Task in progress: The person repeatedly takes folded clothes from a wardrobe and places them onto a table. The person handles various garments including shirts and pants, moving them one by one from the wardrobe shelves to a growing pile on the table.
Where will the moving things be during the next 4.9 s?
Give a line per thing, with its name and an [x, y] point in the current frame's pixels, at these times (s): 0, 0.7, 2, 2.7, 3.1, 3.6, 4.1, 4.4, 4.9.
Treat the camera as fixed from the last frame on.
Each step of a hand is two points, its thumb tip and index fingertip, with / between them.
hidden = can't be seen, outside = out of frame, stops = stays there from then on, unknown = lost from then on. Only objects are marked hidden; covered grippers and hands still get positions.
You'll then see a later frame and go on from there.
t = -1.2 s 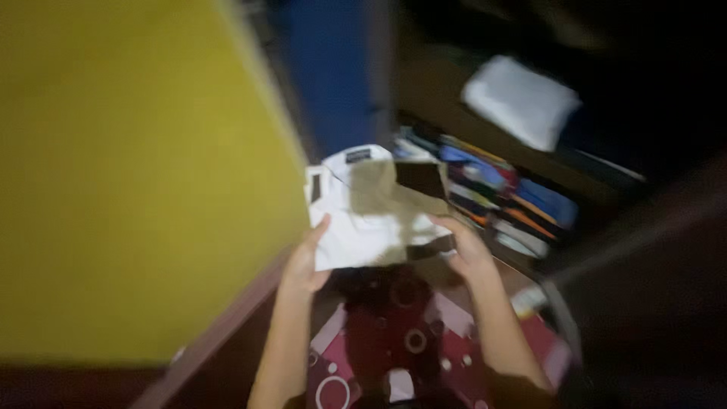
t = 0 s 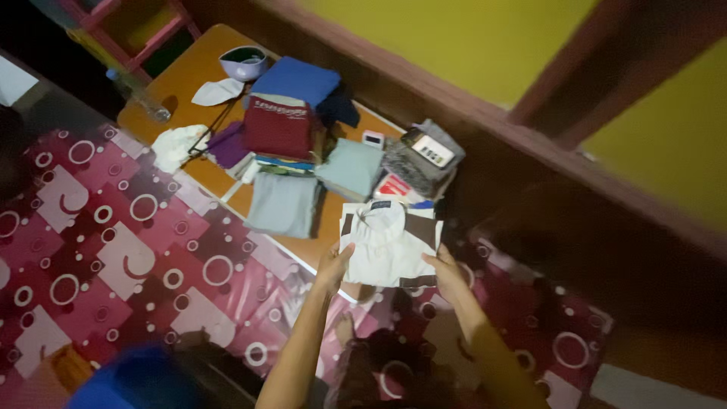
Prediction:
folded white and brown collared shirt: [390, 244] [301, 199] [362, 159] [350, 164] [350, 164] hidden hidden hidden hidden
left hand: [354, 246]/[359, 239] [261, 192]/[264, 193] [325, 143]/[318, 136] [350, 167]/[346, 139] [550, 243]/[570, 202] outside outside outside unknown
right hand: [424, 257]/[426, 242] [315, 200]/[323, 184] [379, 167]/[396, 156] [406, 192]/[426, 182] [598, 302]/[670, 310] outside outside outside unknown

